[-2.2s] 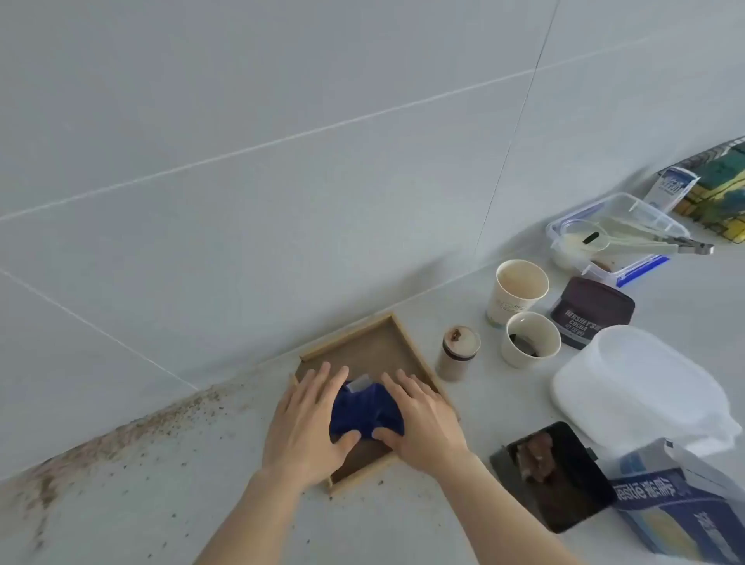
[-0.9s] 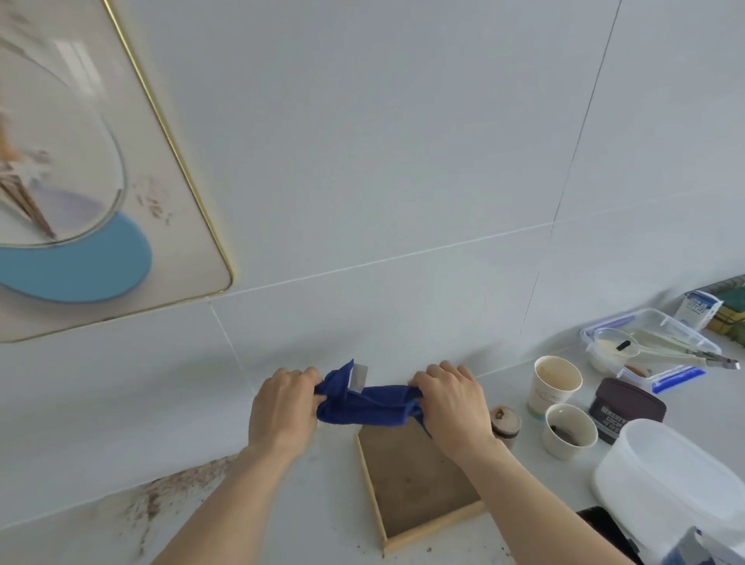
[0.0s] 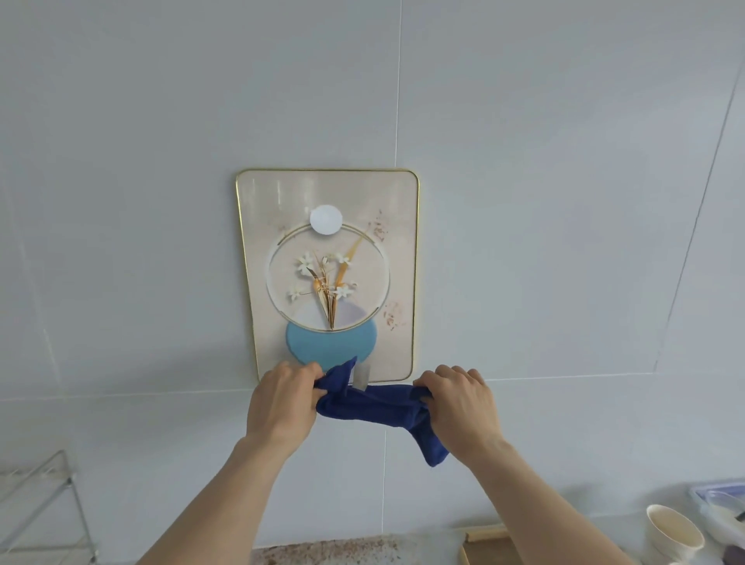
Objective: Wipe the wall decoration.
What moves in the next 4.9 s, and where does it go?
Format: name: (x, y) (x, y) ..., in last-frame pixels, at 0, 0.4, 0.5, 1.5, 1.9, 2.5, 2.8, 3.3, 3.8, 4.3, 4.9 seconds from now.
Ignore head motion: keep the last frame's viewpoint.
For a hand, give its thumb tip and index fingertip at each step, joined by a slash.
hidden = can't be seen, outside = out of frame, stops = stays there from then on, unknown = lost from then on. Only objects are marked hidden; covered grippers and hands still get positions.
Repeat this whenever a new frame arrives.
dark blue rag: (378, 404) (366, 378) (372, 369) (406, 294) (393, 321) (413, 256) (411, 284) (417, 382) (411, 255) (388, 229) (386, 205)
left hand: (321, 381)/(316, 381) (314, 361)/(310, 346) (326, 357)/(322, 326) (363, 305)/(357, 271) (358, 303)/(355, 272) (358, 304)/(354, 272) (358, 303)/(354, 271) (358, 305)/(355, 272) (359, 272)/(346, 234) (352, 271)/(342, 235) (352, 271)/(340, 234)
right hand: (438, 395)/(423, 390) (417, 365)/(409, 357) (413, 358)/(412, 354) (416, 309)/(415, 276) (382, 338)/(376, 317) (412, 269)/(398, 253) (412, 296)/(394, 282) (422, 389)/(392, 388) (414, 238)/(413, 219) (373, 246)/(366, 226) (378, 216)/(372, 197)

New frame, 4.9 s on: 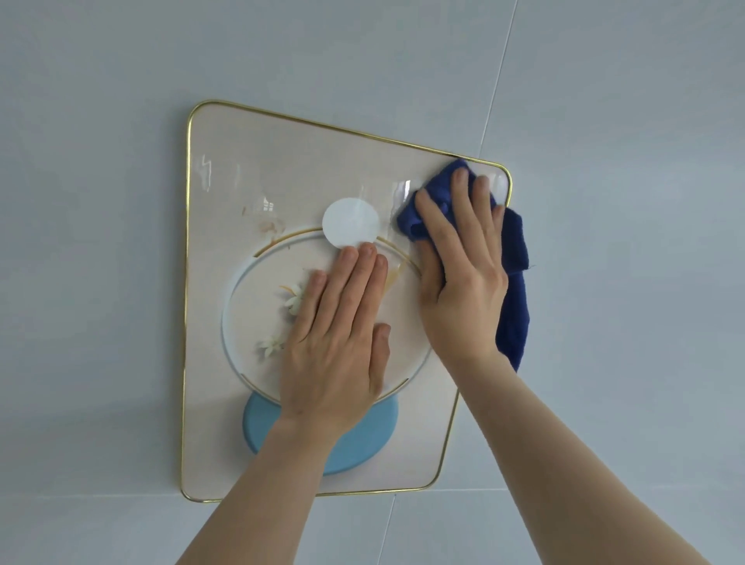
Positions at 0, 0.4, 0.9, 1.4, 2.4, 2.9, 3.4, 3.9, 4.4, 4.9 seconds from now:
dark blue rag: (454, 215) (444, 291) (428, 403) (363, 233) (303, 206) (286, 218) (282, 278) (342, 327) (307, 527) outside
left hand: (377, 318)/(368, 253) (370, 322)/(370, 255) (376, 330)/(375, 257) (265, 320)/(189, 235) (266, 326)/(187, 240) (270, 327)/(184, 238) (270, 328)/(188, 239) (270, 328)/(186, 239) (217, 313)/(183, 241) (321, 503)/(337, 446)
right hand: (434, 233)/(431, 199) (432, 313)/(418, 282) (439, 414)/(412, 400) (361, 236)/(353, 194) (286, 169)/(289, 133) (258, 200)/(240, 163) (274, 274)/(248, 244) (332, 326)/(311, 302) (305, 433)/(293, 406) (338, 534)/(378, 445)

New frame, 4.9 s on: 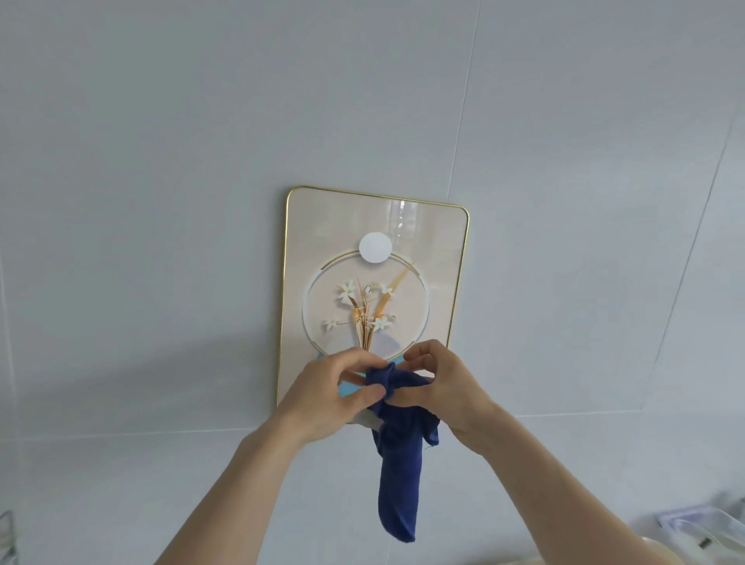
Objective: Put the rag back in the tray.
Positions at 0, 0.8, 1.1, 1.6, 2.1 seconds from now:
dark blue rag: (399, 431) (458, 441) (491, 462) (554, 513) outside
left hand: (382, 385)/(385, 363) (428, 410)/(432, 411) (464, 435)/(469, 434) (532, 495)/(534, 495) outside
right hand: (390, 402)/(405, 363) (513, 421)/(510, 418) (546, 442)/(545, 439) (594, 492)/(585, 486) outside

